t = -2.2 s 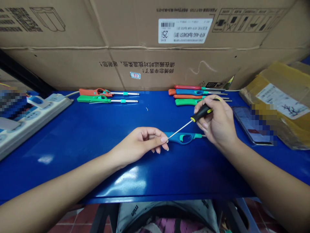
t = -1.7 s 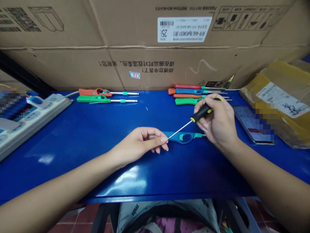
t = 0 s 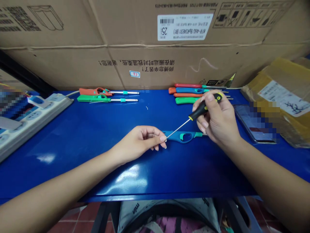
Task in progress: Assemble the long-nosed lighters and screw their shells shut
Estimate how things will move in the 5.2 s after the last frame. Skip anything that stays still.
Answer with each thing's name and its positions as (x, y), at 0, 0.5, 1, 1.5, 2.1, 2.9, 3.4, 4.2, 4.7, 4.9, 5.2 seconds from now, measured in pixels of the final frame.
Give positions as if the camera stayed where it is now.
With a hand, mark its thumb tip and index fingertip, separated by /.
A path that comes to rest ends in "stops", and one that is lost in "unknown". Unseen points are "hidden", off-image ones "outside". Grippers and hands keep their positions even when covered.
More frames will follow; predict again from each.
black and yellow screwdriver: (196, 115) (201, 106) (183, 121) (175, 125) (179, 125) (190, 114) (190, 115) (186, 119) (182, 123) stops
blue long-nosed lighter: (183, 137) (182, 137) (186, 140) (186, 141) (186, 141) (185, 141) (186, 141) stops
left hand: (169, 138)/(166, 143) (161, 143)/(163, 129) (169, 151)/(166, 138) (171, 153)/(167, 139) (171, 153)/(168, 139) (166, 139)/(167, 140) (166, 139)/(168, 140) (170, 153)/(170, 136) (169, 150)/(171, 139) stops
right hand: (207, 93)/(206, 101) (214, 78)/(214, 90) (184, 99)/(187, 102) (174, 107)/(179, 110) (177, 113)/(181, 110) (195, 93)/(201, 93) (196, 93)/(204, 95) (189, 101)/(196, 101) (184, 107)/(188, 108) (184, 106)/(188, 107) (182, 109)/(186, 109)

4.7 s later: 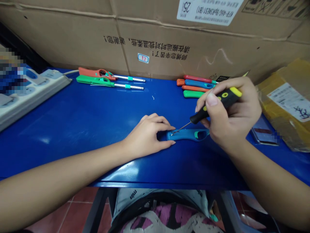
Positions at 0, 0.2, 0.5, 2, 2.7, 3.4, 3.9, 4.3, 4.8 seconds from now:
black and yellow screwdriver: (201, 115) (202, 114) (200, 114) (193, 120) (194, 119) (191, 122) stops
blue long-nosed lighter: (195, 135) (195, 135) (195, 135) (195, 135) (195, 135) (195, 136) (187, 138) (175, 138) (194, 136)
right hand: (207, 96)/(210, 98) (208, 95)/(211, 97) (203, 98)/(207, 100) (199, 116)/(193, 91) (194, 119)/(192, 85) (195, 129)/(188, 84) (187, 128)/(181, 106) (185, 132)/(177, 107) (196, 113)/(185, 103)

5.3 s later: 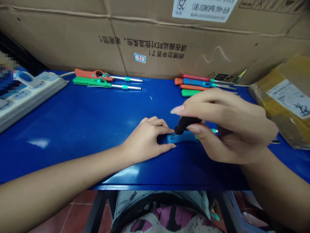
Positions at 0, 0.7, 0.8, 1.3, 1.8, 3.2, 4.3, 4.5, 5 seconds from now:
blue long-nosed lighter: (190, 137) (183, 139) (186, 138) (192, 137) (174, 139) (185, 140) (181, 141) (185, 139) (190, 139)
right hand: (192, 126)/(176, 113) (185, 128)/(178, 111) (187, 128)/(177, 110) (192, 122)/(177, 103) (184, 136)/(175, 120) (181, 132)/(174, 110) (176, 136)/(175, 102) (183, 130)/(171, 97) (188, 124)/(179, 102)

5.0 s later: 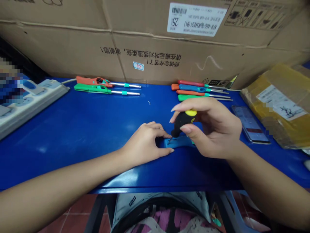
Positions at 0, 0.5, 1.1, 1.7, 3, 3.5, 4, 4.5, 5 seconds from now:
black and yellow screwdriver: (179, 126) (195, 97) (159, 93) (162, 93) stops
blue long-nosed lighter: (186, 142) (192, 138) (190, 138) (173, 130) (199, 92) (199, 94) (201, 96) stops
green lighter shell cover half: (93, 88) (93, 88) (93, 88) (93, 88) (93, 88) (93, 88) (93, 88) (81, 86) (113, 105)
green lighter shell base half: (93, 91) (93, 91) (93, 91) (93, 91) (93, 91) (93, 91) (93, 91) (81, 88) (113, 108)
metal nozzle tube with wired igniter: (125, 93) (125, 93) (125, 93) (125, 93) (125, 93) (125, 93) (125, 93) (126, 93) (135, 113)
left hand: (173, 149)/(172, 140) (172, 149)/(171, 138) (170, 151)/(169, 138) (160, 135)/(163, 128) (193, 95)/(191, 87) (193, 98)/(192, 89) (193, 105)/(197, 89) (119, 96)/(123, 92) (124, 110)/(129, 112)
right hand: (182, 127)/(173, 109) (211, 77)/(218, 53) (161, 97)/(161, 94) (171, 129)/(169, 124) (168, 148)/(178, 150) (168, 148)/(179, 150) (170, 149)/(182, 151) (169, 149)/(179, 152) (176, 128)/(176, 132)

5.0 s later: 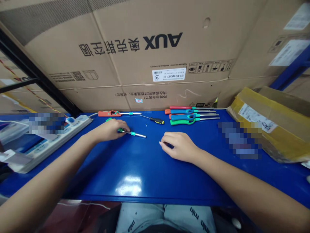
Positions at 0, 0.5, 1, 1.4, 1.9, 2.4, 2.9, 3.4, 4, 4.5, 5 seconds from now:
green lighter shell cover half: (120, 129) (151, 148) (157, 153) (160, 152) (157, 144) (156, 139) stops
green lighter shell base half: (120, 131) (151, 150) (158, 157) (161, 156) (159, 155) (159, 155) (159, 156) (161, 156) (161, 155) stops
metal nozzle tube with wired igniter: (135, 134) (164, 154) (173, 155) (181, 156) (192, 157) (192, 157) (192, 157) (192, 157) (173, 149) (179, 149) (185, 139)
small teal trigger: hidden hidden (165, 153) (167, 151) (168, 153) (168, 153) (168, 152) (174, 143) (175, 144) stops
clear gas tank: hidden hidden hidden hidden (150, 154) (150, 154) (150, 154) (150, 154) (150, 154) (148, 144) (149, 142)
left hand: (126, 133)/(130, 134) (155, 153)/(163, 145) (152, 160)/(156, 152) (154, 159)/(157, 152) (153, 145)/(157, 142) (151, 141)/(153, 137) (155, 159)/(155, 154) (155, 160)/(156, 153) (156, 158)/(154, 155) (155, 148)/(153, 142) (151, 143)/(153, 142)
right hand: (161, 144)/(164, 147) (172, 157)/(173, 155) (170, 162)/(176, 155) (172, 158)/(179, 154) (171, 142)/(179, 146) (170, 138)/(174, 137) (167, 154)/(168, 154) (172, 144)/(172, 144) (169, 146)/(171, 145) (179, 151)/(186, 148) (182, 142)/(183, 141)

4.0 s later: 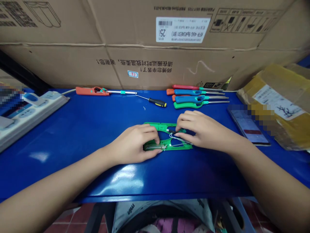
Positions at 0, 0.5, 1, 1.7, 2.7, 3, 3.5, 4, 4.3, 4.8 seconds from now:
green lighter shell cover half: (161, 127) (161, 127) (161, 127) (161, 127) (160, 116) (162, 112) stops
metal nozzle tube with wired igniter: (183, 139) (191, 139) (199, 127) (184, 125) (184, 125) (184, 122) (181, 122) (192, 128) stops
small teal trigger: (183, 133) (184, 134) (184, 134) (181, 118) (187, 120) (189, 121) (189, 121) (188, 119) (184, 118) (169, 125)
clear gas tank: (154, 147) (153, 135) (153, 131) stops
left hand: (160, 150)/(157, 146) (159, 138)/(156, 129) (154, 132)/(155, 130) (161, 143)/(161, 138) (144, 114)/(145, 111) (141, 111)/(145, 109) (142, 113)/(142, 112) (155, 131)/(157, 126) (160, 152)/(164, 144) (159, 137)/(162, 129)
right hand: (177, 135)/(178, 134) (189, 141)/(197, 138) (191, 129)/(191, 128) (183, 118)/(182, 118) (182, 113)/(181, 115) (177, 121)/(176, 112) (181, 121)/(178, 105) (188, 115)/(188, 113) (185, 118)/(185, 118) (171, 129)/(170, 126)

